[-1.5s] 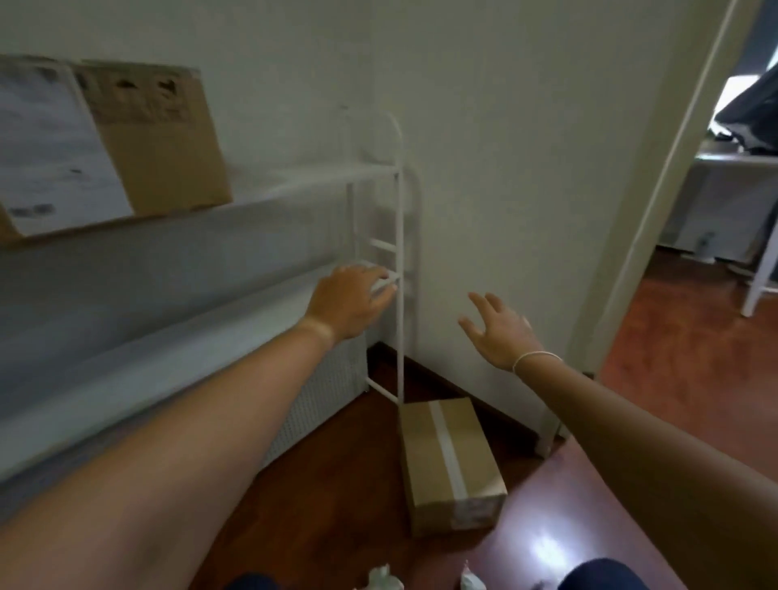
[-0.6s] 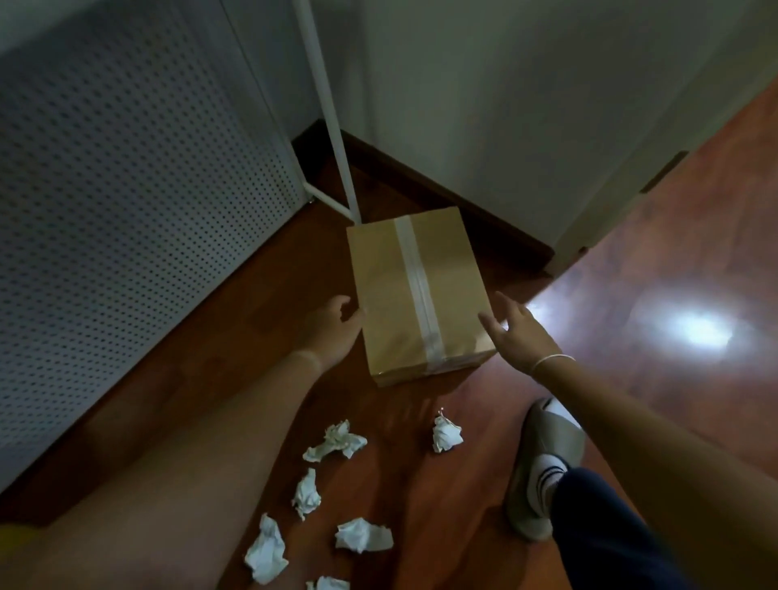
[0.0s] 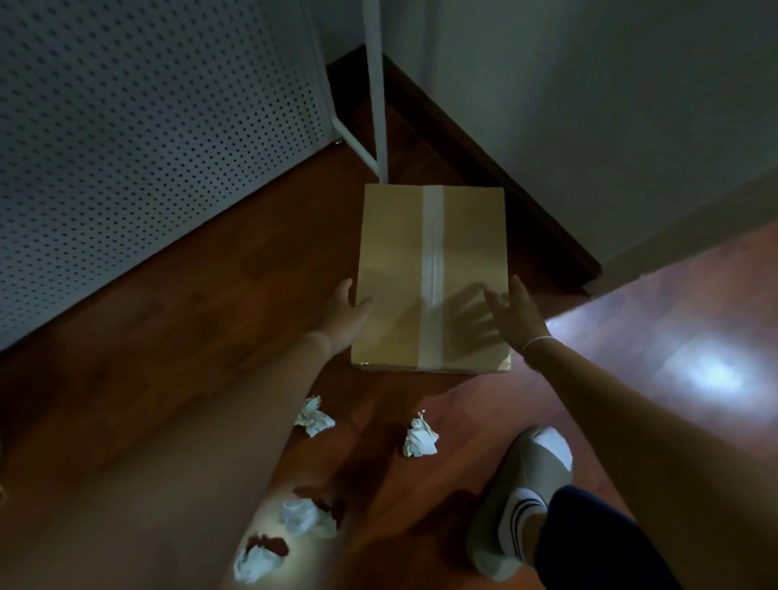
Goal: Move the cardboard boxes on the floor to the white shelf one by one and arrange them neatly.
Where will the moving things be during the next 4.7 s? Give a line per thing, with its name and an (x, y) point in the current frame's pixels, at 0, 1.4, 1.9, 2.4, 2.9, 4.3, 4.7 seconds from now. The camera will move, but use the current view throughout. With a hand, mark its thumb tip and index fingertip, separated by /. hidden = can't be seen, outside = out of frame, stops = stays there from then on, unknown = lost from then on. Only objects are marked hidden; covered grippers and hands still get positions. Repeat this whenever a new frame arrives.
taped cardboard box: (433, 277) (334, 198) hidden hidden hidden hidden hidden
right hand: (482, 287)/(501, 279) (546, 94)/(489, 126) unknown

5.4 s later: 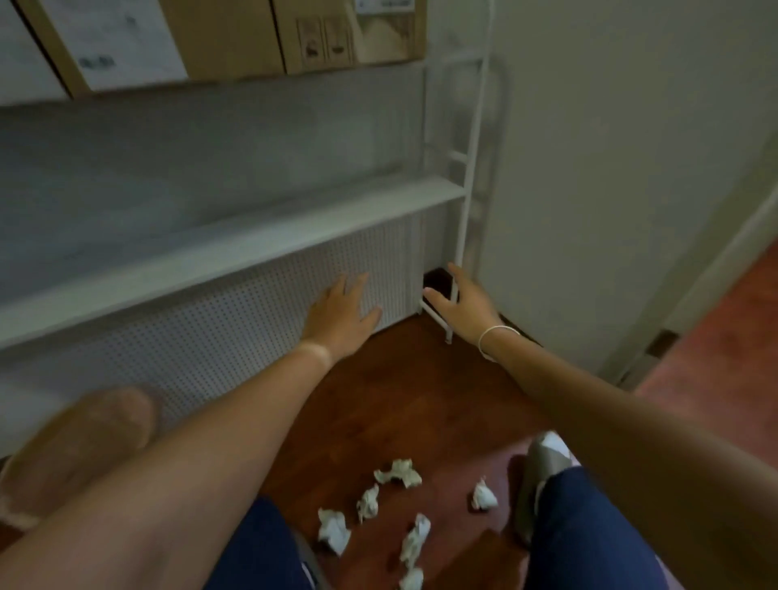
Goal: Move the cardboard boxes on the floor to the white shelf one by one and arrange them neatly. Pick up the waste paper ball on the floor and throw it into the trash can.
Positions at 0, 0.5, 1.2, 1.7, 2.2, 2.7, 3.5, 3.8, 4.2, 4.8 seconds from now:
small crumpled paper ball: (368, 502) (368, 502) (368, 502) (368, 502) (368, 502) (374, 498) (272, 339) (103, 365) (1, 421) hidden
crumpled white paper ball: (333, 530) (333, 530) (333, 530) (333, 530) (333, 530) (350, 503) (277, 369) (131, 397) (48, 456) hidden
long crumpled paper ball: (416, 538) (416, 538) (416, 538) (416, 538) (416, 538) (419, 536) (336, 346) (186, 344) (58, 385) hidden
small crumpled paper ball: (412, 579) (412, 579) (412, 579) (412, 579) (412, 579) (408, 575) (329, 379) (185, 388) (63, 429) hidden
left hand: (380, 304)/(363, 269) (385, 426)/(377, 393) (360, 505)/(356, 476) (370, 492)/(363, 471) (367, 524)/(344, 498) (375, 502)/(368, 500) (270, 351)/(265, 344) (102, 376)/(97, 372) (2, 432)/(2, 429) (49, 387)/(54, 381)
right hand: (424, 287)/(448, 260) (412, 443)/(441, 414) (394, 538)/(421, 511) (398, 512)/(421, 494) (389, 545)/(423, 544) (415, 540)/(420, 551) (328, 360)/(336, 360) (181, 361)/(190, 365) (51, 403)/(65, 402) (138, 372)/(152, 356)

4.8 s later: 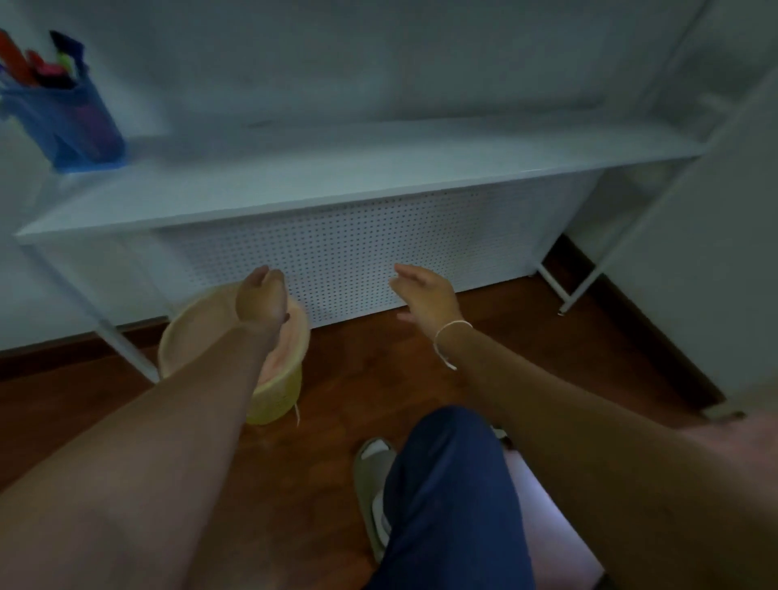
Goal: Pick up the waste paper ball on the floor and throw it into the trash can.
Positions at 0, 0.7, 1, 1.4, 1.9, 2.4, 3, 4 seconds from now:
wide crumpled paper ball: (509, 434) (509, 434) (509, 434) (509, 434) (513, 438) (541, 432) (542, 279) (222, 331)
round crumpled paper ball: (599, 476) (599, 476) (599, 476) (599, 476) (592, 479) (596, 478) (616, 322) (264, 345)
left hand: (275, 273)/(265, 265) (608, 363)/(593, 346) (562, 415)/(551, 403) (547, 428)/(539, 423) (521, 440)/(512, 419) (539, 427)/(538, 421) (537, 287)/(531, 277) (204, 305)/(190, 295)
right hand: (393, 281)/(394, 266) (716, 436)/(710, 429) (639, 472)/(636, 466) (619, 478)/(619, 474) (583, 477)/(595, 467) (598, 465)/(601, 471) (618, 323)/(627, 310) (265, 268)/(285, 240)

